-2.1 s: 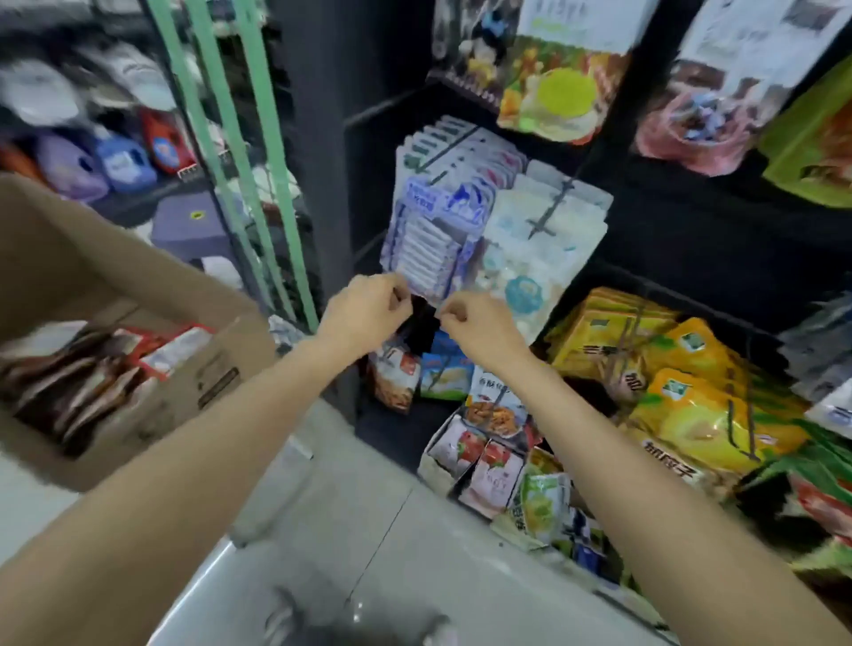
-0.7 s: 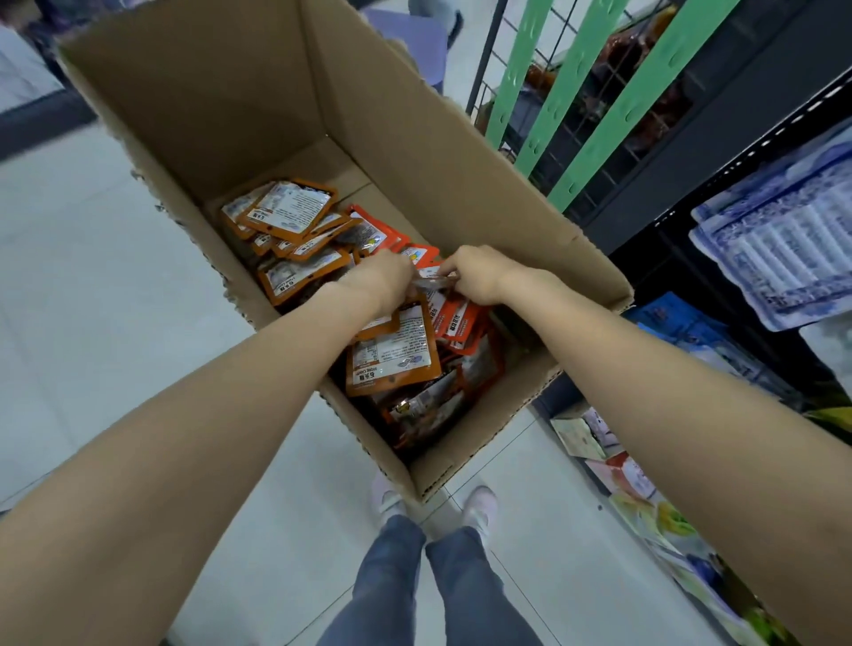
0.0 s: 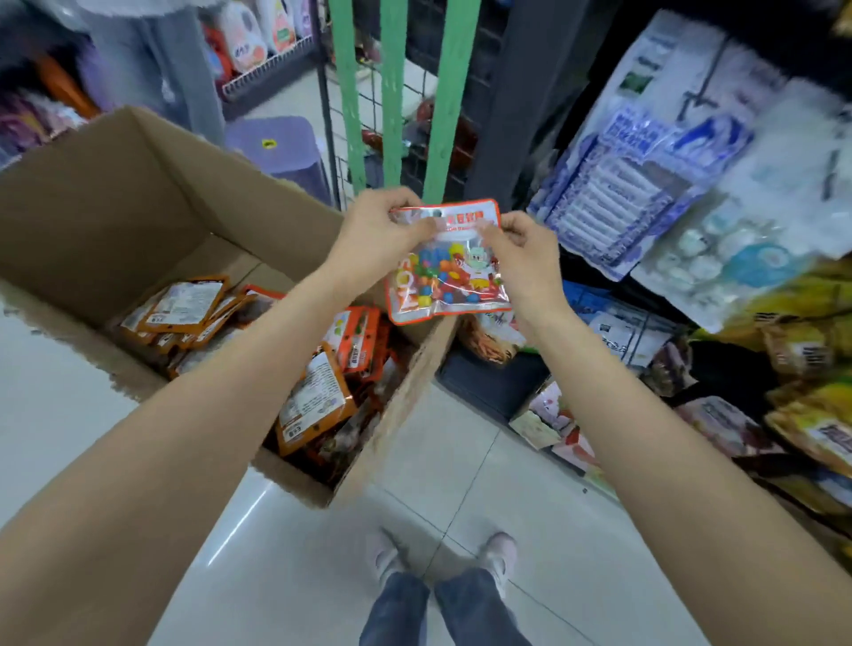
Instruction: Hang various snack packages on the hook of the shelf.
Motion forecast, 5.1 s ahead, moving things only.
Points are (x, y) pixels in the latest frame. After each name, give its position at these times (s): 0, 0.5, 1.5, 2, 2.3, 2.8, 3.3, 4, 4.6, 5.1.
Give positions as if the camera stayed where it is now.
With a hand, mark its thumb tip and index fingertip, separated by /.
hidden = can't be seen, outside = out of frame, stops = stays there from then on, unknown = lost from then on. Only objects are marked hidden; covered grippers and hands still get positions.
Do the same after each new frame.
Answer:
orange-edged jelly bean packet: (447, 262) (818, 329) outside outside outside outside outside outside outside outside
left hand: (445, 219)/(427, 228) (838, 288)/(842, 279) outside outside outside outside outside outside outside (814, 163)/(796, 169)
right hand: (479, 225)/(479, 240) outside outside outside outside outside outside outside outside outside/(850, 173)

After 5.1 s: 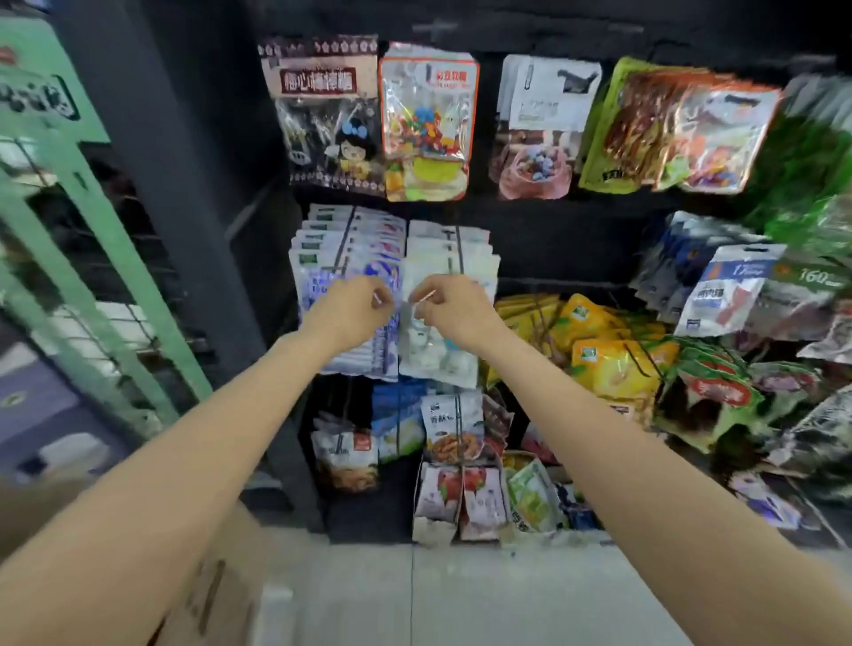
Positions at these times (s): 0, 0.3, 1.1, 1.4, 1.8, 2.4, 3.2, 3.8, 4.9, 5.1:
orange-edged jelly bean packet: hidden hidden (169, 602) (170, 583) (154, 605) (317, 398) (526, 190) (456, 155) (435, 167) (433, 152)
left hand: (391, 304)/(389, 308) (237, 448)/(237, 469) outside/(115, 594) (105, 630)/(103, 597) (79, 590)/(68, 603) (250, 366)/(253, 342) (536, 124)/(552, 123) (445, 53)/(445, 46) (412, 85)/(421, 74) (417, 80)/(422, 63)
right hand: (422, 303)/(410, 304) (302, 469)/(287, 471) (121, 611)/(140, 598) (118, 623)/(131, 614) (110, 593)/(103, 608) (261, 375)/(252, 405) (572, 129)/(586, 124) (481, 70)/(470, 82) (452, 84)/(444, 85) (458, 102)/(458, 73)

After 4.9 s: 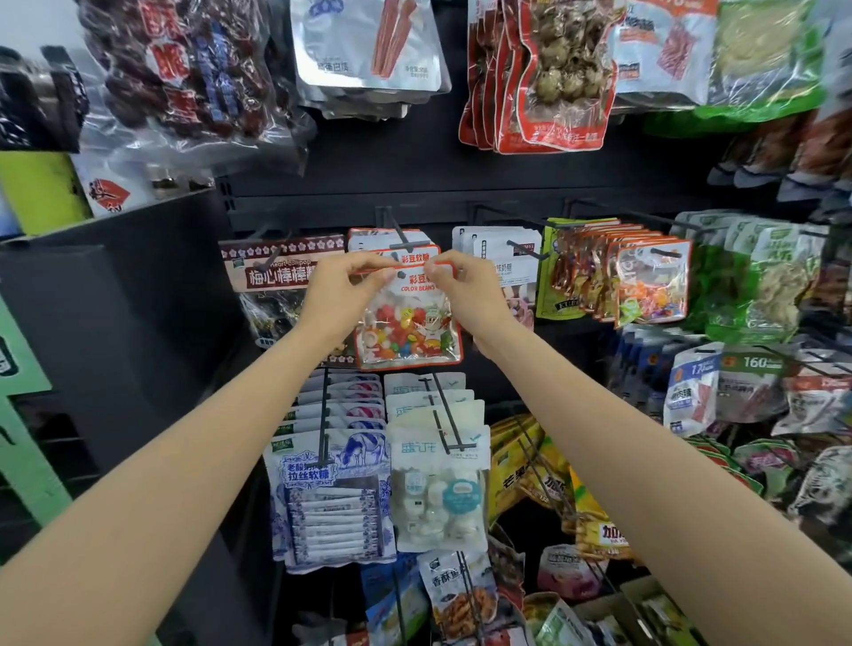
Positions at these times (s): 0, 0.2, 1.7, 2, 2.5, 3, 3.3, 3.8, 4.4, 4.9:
orange-edged jelly bean packet: (407, 316) (403, 300) (391, 268) stops
orange-edged jelly bean packet: outside outside outside outside outside outside outside (335, 410) (417, 319) (409, 319)
left hand: (391, 270)/(397, 258) (393, 262)/(395, 246) outside outside outside outside outside (313, 383)/(291, 363) (390, 272)/(386, 279) (387, 273)/(383, 294)
right hand: (428, 265)/(421, 266) (433, 274)/(429, 252) outside outside outside outside outside (349, 365)/(351, 347) (416, 262)/(416, 263) (415, 268)/(417, 268)

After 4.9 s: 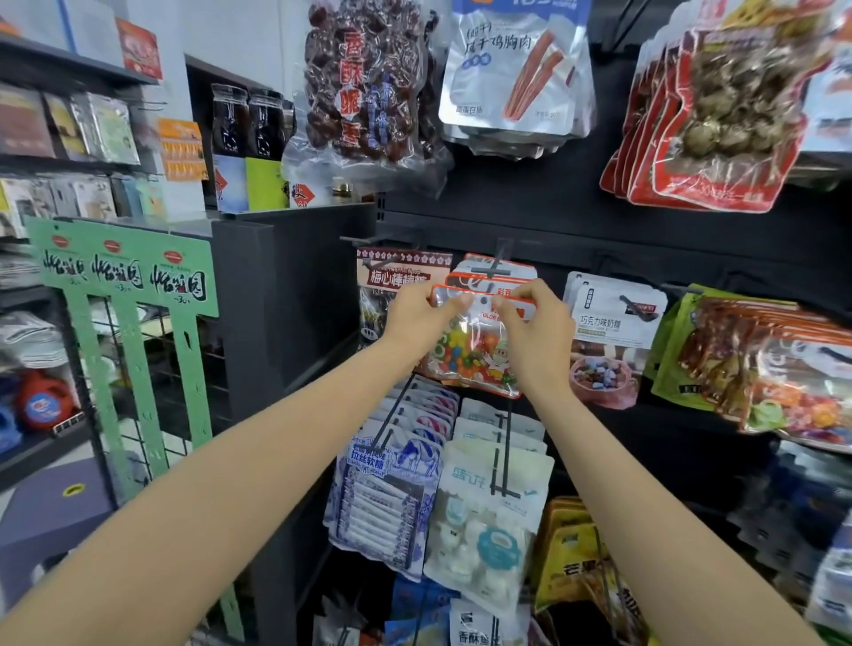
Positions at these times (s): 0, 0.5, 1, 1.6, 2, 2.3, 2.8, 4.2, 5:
orange-edged jelly bean packet: (477, 341) (494, 313) (500, 294) stops
orange-edged jelly bean packet: outside outside outside outside outside outside outside (480, 336) (476, 337)
left hand: (470, 293)/(461, 311) (467, 341)/(486, 279) (438, 335)/(445, 315) outside outside outside outside (469, 291)/(475, 291) (470, 289)/(473, 296)
right hand: (498, 296)/(502, 296) (497, 314)/(512, 281) (469, 342)/(473, 332) outside/(10, 620) outside outside outside (492, 294)/(486, 295) (496, 291)/(488, 286)

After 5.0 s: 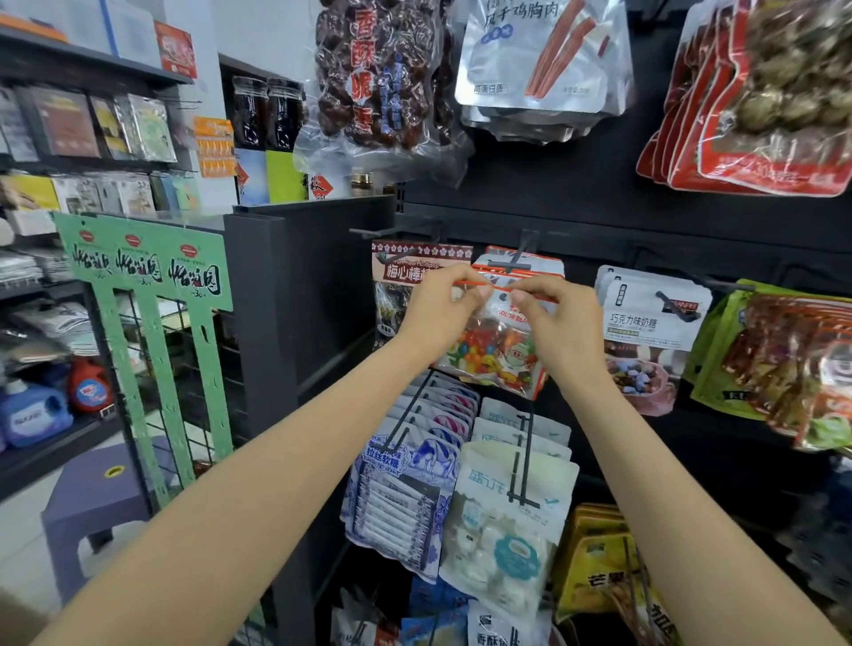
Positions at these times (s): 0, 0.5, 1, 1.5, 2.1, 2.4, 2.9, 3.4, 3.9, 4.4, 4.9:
orange-edged jelly bean packet: (495, 336) (505, 320) (508, 304) (508, 304) (508, 304) (508, 304) (508, 304) (508, 304) (508, 304) hidden hidden
orange-edged jelly bean packet: outside outside outside outside outside outside (35, 546) (399, 401) (494, 343) (502, 328) (504, 320)
left hand: (488, 285)/(491, 293) (486, 290)/(493, 256) (369, 359)/(379, 345) (13, 618)/(29, 611) outside outside outside/(1, 513) (407, 330)/(403, 339) (492, 288)/(494, 288) (485, 293)/(490, 274) (477, 303)/(489, 261)
right hand: (516, 287)/(507, 283) (521, 299)/(527, 275) (437, 356)/(447, 335) (42, 605)/(52, 602) outside outside (29, 493)/(28, 506) (412, 332)/(410, 340) (510, 288)/(506, 291) (531, 296)/(533, 272) (529, 319)/(538, 273)

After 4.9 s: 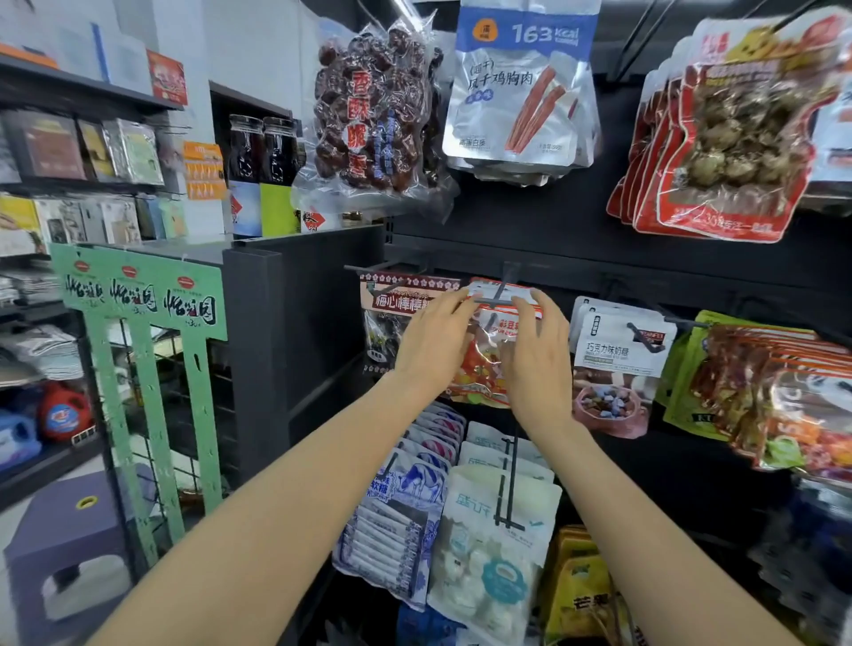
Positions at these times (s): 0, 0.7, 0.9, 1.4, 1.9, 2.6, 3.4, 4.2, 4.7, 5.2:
orange-edged jelly bean packet: outside outside outside outside outside (232, 444) (472, 367) (484, 356) (474, 355) (474, 357)
left hand: (463, 332)/(474, 293) (142, 529)/(137, 539) outside outside outside (259, 425)/(260, 414) (473, 325)/(476, 320) (476, 321)/(474, 292) (455, 338)/(465, 291) (188, 492)/(192, 498)
right hand: (512, 348)/(519, 305) (164, 537)/(154, 550) outside outside outside (271, 405)/(273, 413) (490, 324)/(487, 326) (504, 332)/(512, 304) (492, 356)/(512, 318) (208, 507)/(204, 506)

